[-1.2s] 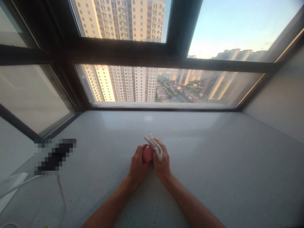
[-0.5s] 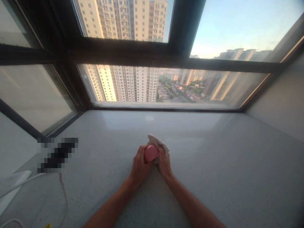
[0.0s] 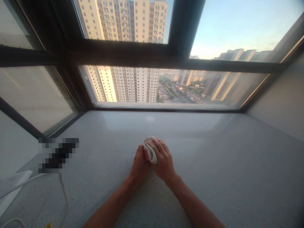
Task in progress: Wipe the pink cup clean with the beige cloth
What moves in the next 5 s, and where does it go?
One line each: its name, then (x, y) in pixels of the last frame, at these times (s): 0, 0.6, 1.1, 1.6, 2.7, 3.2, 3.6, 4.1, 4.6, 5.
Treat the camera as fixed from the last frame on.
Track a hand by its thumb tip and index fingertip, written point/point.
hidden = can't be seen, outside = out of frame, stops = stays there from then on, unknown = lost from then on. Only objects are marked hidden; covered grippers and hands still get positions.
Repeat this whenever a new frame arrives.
beige cloth: (151, 149) (151, 150) (157, 148) (162, 148) (160, 146) (159, 147) (157, 149) (149, 153) (151, 150) (161, 147)
right hand: (150, 156)/(146, 143) (152, 153)/(148, 144) (157, 152)/(152, 144) (161, 149)/(155, 143) (159, 150)/(153, 143) (159, 150)/(154, 143) (156, 153)/(151, 144) (150, 158)/(146, 146) (152, 156)/(147, 148) (162, 147)/(156, 148)

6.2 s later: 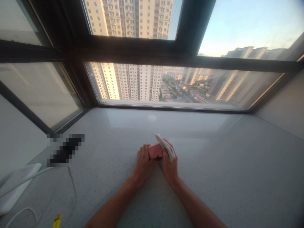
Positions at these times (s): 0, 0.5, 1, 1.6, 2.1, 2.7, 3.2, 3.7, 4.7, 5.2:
beige cloth: (166, 147) (154, 152) (157, 150) (165, 147) (147, 154) (164, 145) (161, 148) (159, 149) (157, 152) (166, 145)
right hand: (165, 149)/(163, 140) (154, 158)/(150, 146) (159, 153)/(155, 143) (165, 149)/(159, 143) (150, 162)/(145, 150) (168, 145)/(161, 146) (158, 152)/(157, 141) unknown

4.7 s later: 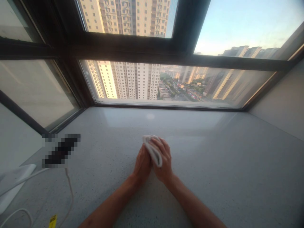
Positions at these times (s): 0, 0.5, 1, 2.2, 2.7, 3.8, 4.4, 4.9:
beige cloth: (153, 149) (163, 143) (147, 149) (151, 143) (160, 137) (157, 139) stops
right hand: (152, 154)/(149, 143) (164, 140)/(159, 141) (148, 156)/(144, 140) (149, 144)/(147, 141) (166, 133)/(162, 137) (161, 134)/(159, 140) (154, 140)/(154, 143) (154, 136)/(153, 143)

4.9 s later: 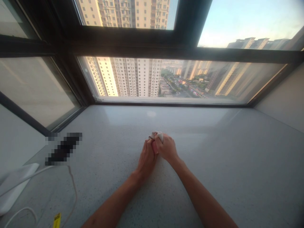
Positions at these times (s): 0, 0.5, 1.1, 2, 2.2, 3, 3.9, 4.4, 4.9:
beige cloth: (157, 137) (162, 138) (149, 140) (156, 136) (157, 137) (161, 137) (148, 141) (151, 140) (153, 137)
left hand: (158, 150)/(156, 141) (156, 150)/(155, 144) (157, 151)/(156, 142) (158, 151)/(157, 143) (158, 151)/(157, 144) (156, 152)/(156, 143) (156, 151)/(154, 140) (154, 150)/(156, 140) (151, 150)/(154, 141)
right hand: (156, 135)/(155, 142) (167, 132)/(164, 137) (149, 141)/(149, 142) (158, 132)/(158, 143) (160, 131)/(161, 141) (165, 132)/(164, 137) (148, 142)/(148, 143) (150, 140)/(151, 142) (154, 135)/(154, 143)

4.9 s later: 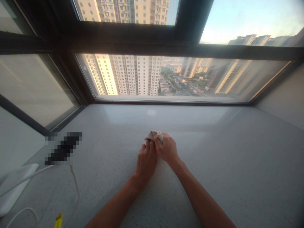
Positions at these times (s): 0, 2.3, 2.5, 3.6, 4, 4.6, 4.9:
beige cloth: (154, 136) (156, 135) (160, 135) (149, 136) (154, 134) (162, 131) (148, 139)
left hand: (152, 149)/(155, 140) (155, 149)/(156, 142) (155, 150)/(156, 142) (154, 150)/(156, 147) (155, 149)/(156, 142) (155, 150)/(156, 144) (154, 152)/(155, 152)
right hand: (155, 134)/(155, 142) (157, 129)/(159, 139) (164, 128)/(163, 135) (148, 136)/(150, 140) unknown

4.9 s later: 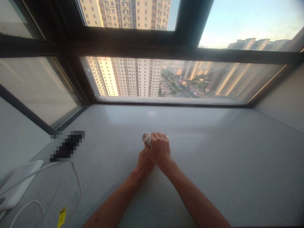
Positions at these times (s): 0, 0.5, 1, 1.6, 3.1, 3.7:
beige cloth: (148, 139) (158, 135) (160, 135) (152, 135) (149, 136) (161, 137)
left hand: (154, 151)/(155, 152) (155, 149)/(156, 141) (153, 148)/(153, 140) (155, 148)/(156, 144) (159, 147)/(157, 143) (155, 148)/(155, 142)
right hand: (147, 141)/(148, 141) (160, 129)/(160, 137) (164, 130)/(161, 137) (153, 135)/(155, 140) (149, 135)/(151, 141) (167, 131)/(164, 135)

